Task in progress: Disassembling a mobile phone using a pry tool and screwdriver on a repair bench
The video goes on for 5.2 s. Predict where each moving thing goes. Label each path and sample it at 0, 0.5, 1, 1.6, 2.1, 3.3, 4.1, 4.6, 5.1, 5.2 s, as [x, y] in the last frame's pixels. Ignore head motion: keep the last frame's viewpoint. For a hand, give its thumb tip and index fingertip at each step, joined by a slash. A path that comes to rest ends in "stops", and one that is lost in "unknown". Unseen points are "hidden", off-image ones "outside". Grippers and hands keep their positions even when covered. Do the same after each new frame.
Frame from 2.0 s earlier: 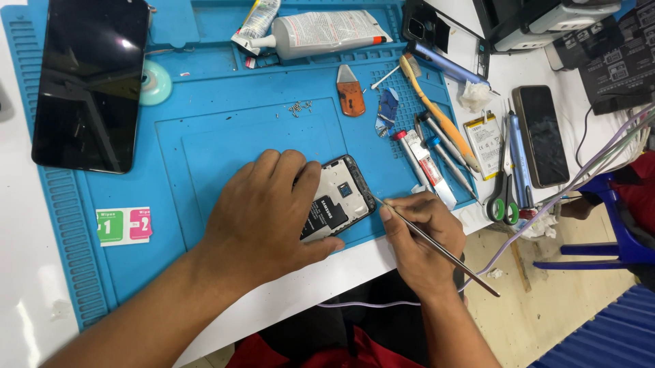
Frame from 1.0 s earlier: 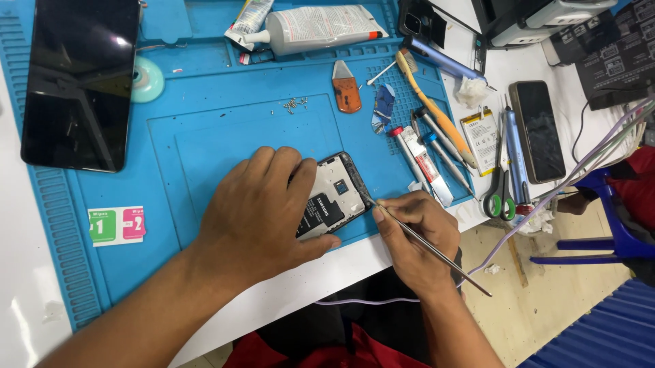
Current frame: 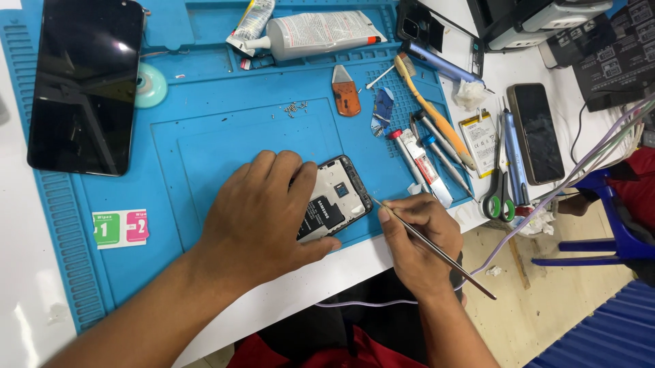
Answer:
slim metal pry tool: [434, 248] [437, 253] [443, 255] stops
right hand: [384, 210]/[396, 220] [386, 212]/[400, 227] [390, 214]/[403, 228] stops

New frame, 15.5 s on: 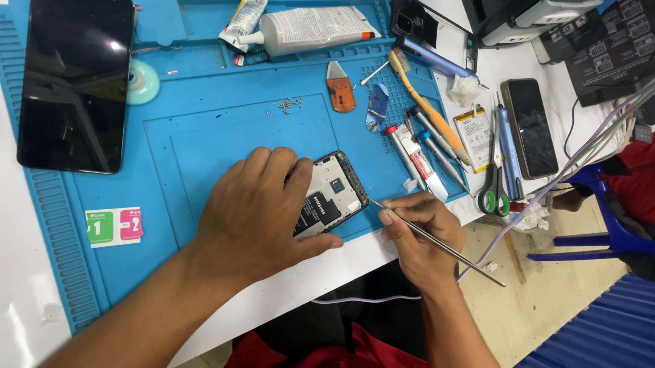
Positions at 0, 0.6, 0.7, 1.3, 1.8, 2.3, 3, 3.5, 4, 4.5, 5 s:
slim metal pry tool: [437, 243] [440, 247] [452, 244] [433, 248] [439, 245] [432, 245] [434, 244] [436, 243] [441, 238] [449, 236] [455, 240]
left hand: [344, 245]/[303, 177] [343, 212]/[348, 233] [341, 213]/[344, 232] [347, 231]/[340, 229] [347, 234]/[337, 231] [346, 234]/[335, 233] [346, 237]/[335, 234] [345, 237]/[332, 235] [345, 231]/[344, 224] [354, 199]/[364, 202] [350, 201]/[353, 206]
right hand: [383, 214]/[398, 219] [388, 240]/[398, 241] [402, 220]/[411, 225] [380, 213]/[391, 223] [386, 211]/[393, 218] [376, 213]/[388, 220] [378, 213]/[390, 222] [382, 209]/[391, 219] [385, 211]/[394, 217] [406, 200]/[412, 207] [411, 200]/[420, 207]

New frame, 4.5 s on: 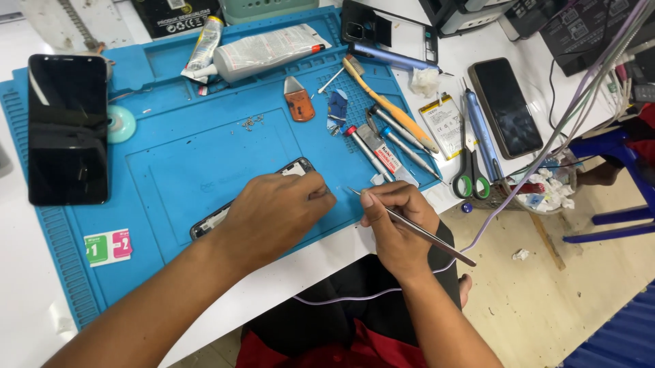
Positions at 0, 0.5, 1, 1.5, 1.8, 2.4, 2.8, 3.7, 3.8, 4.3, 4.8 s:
slim metal pry tool: [412, 226] [417, 229] [417, 230] [415, 231] [415, 231] [415, 231] [414, 230] [409, 232] [404, 235] [397, 231] [392, 240]
left hand: [316, 201]/[327, 203] [316, 204]/[321, 208] [318, 205]/[327, 203] [307, 214]/[310, 214] [314, 212]/[317, 203] [308, 211]/[304, 212] [320, 210]/[319, 199] [324, 185]/[305, 193] [323, 187]/[303, 196] [334, 300]/[342, 308] [329, 221]/[303, 163]
right hand: [367, 196]/[375, 202] [372, 196]/[382, 201] [374, 195]/[384, 202] [372, 198]/[384, 204] [371, 197]/[383, 203] [371, 198]/[382, 204] [369, 198]/[380, 203] [363, 201]/[375, 205] [355, 204]/[368, 208] [343, 211]/[355, 210] [345, 210]/[353, 217]

